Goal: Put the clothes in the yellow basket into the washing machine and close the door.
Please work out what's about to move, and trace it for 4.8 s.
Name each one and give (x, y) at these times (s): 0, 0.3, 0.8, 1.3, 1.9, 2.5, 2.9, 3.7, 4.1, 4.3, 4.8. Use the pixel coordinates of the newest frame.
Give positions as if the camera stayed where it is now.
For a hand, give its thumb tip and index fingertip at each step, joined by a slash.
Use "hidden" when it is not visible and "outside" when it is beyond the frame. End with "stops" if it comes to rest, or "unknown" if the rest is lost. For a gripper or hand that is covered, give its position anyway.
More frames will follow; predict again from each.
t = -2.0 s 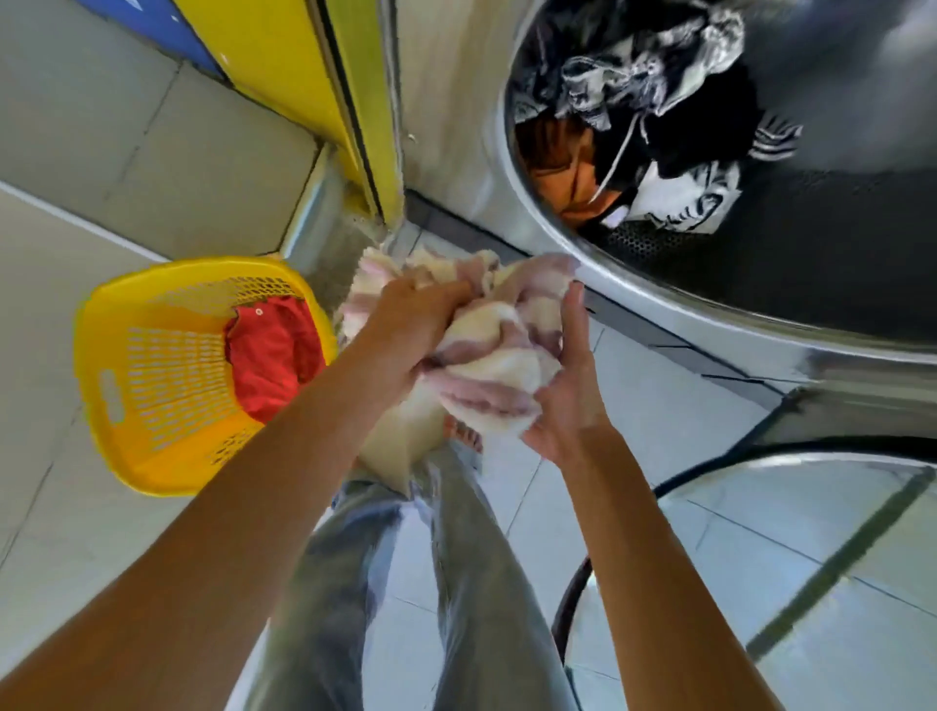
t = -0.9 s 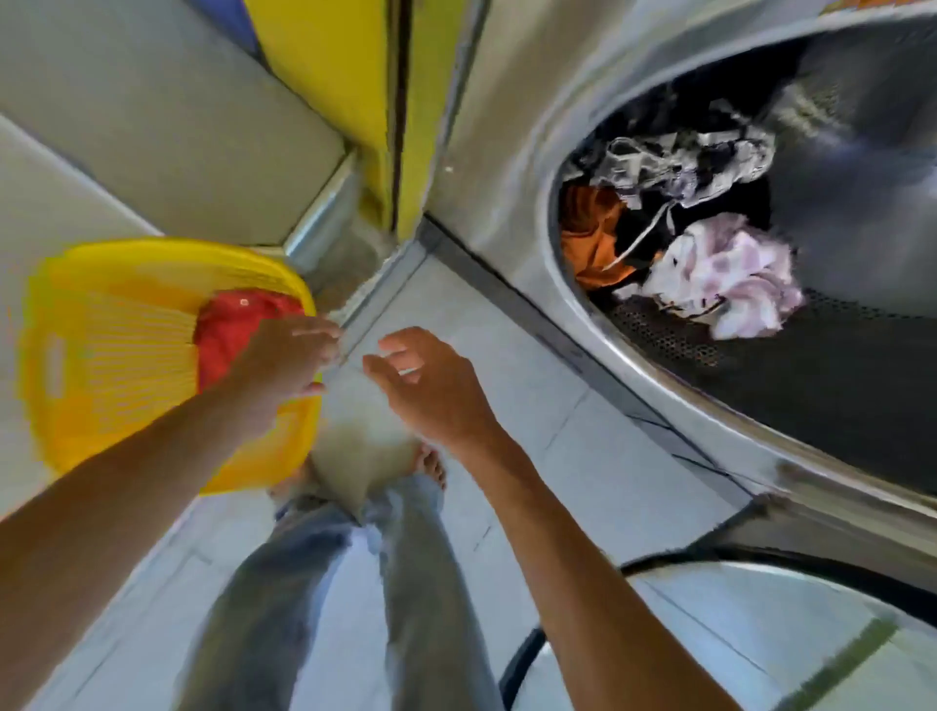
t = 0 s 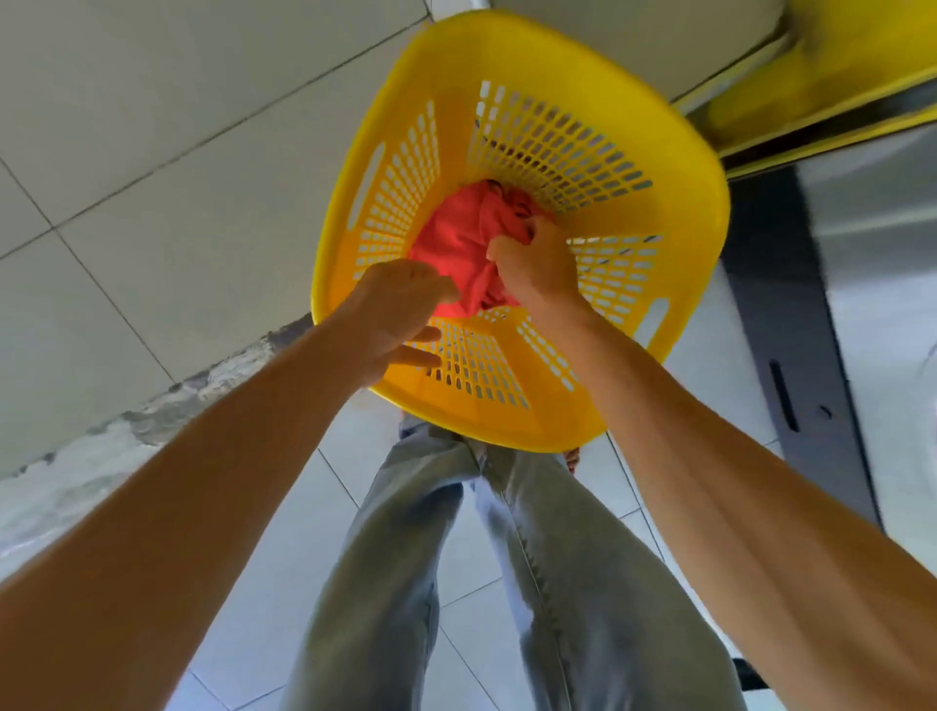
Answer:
red buttoned shirt: (471, 246) (555, 314) (706, 413) outside outside outside outside stops
round glass dryer door: outside outside outside outside outside outside outside outside outside outside (792, 666)
left hand: (461, 291)/(455, 278) (592, 249)/(526, 229) unknown
right hand: (492, 245)/(499, 237) (614, 361)/(673, 367) outside outside outside outside outside unknown

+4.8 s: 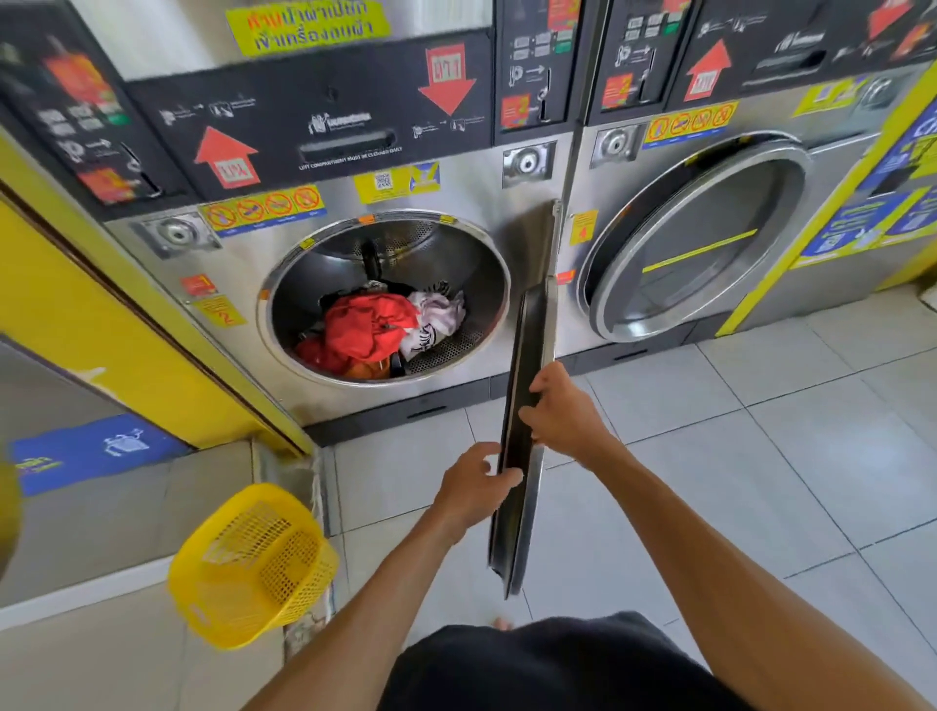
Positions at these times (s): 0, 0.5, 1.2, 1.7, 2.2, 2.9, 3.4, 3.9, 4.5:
round glass dryer door: (523, 432) (481, 402) (454, 363) (451, 350) (442, 333) (428, 326) (428, 328) (426, 323) (424, 318)
left hand: (520, 469)/(506, 447) (423, 432)/(430, 431) (307, 358)/(322, 349) (288, 347)/(299, 332) (281, 311)/(272, 292) (292, 299)/(276, 268) (295, 300)/(280, 269) (287, 298)/(281, 268) (282, 301)/(280, 266)
right hand: (527, 411)/(535, 387) (433, 397)/(432, 389) (344, 328)/(333, 321) (324, 305)/(326, 285) (316, 285)/(310, 290) (298, 258)/(302, 259) stops

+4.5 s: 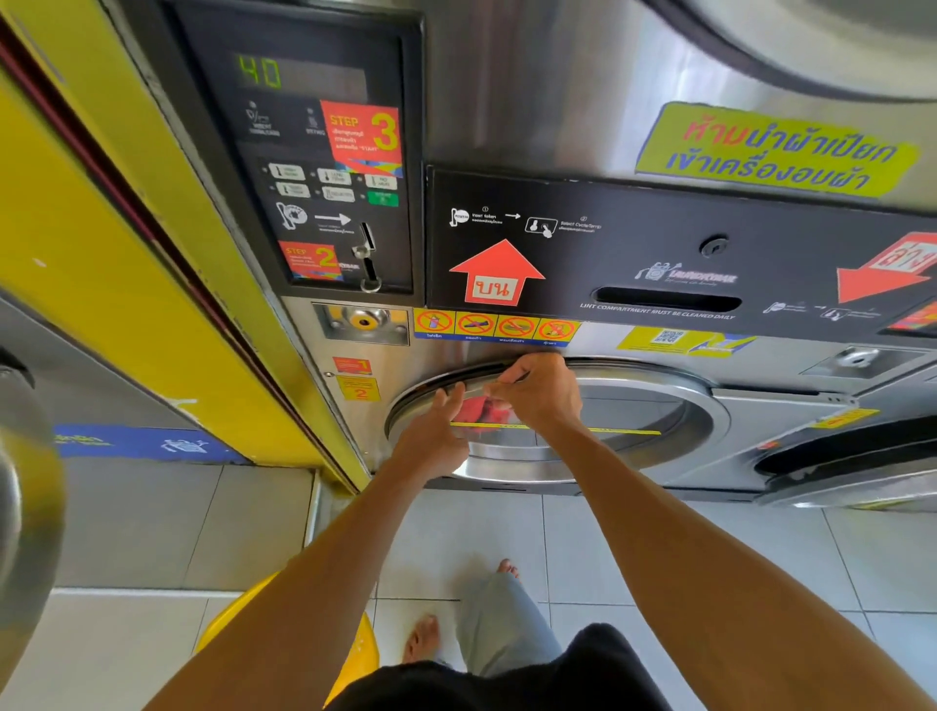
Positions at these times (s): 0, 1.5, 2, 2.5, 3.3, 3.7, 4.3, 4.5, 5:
round glass dryer door: (562, 422) (465, 396) (465, 396) (465, 396) hidden hidden hidden hidden hidden
steel washer door with black handle: (26, 506) (26, 506) outside outside outside outside outside (3, 314) (50, 293)
left hand: (459, 439)/(463, 380) outside unknown
right hand: (486, 386)/(498, 388) outside unknown

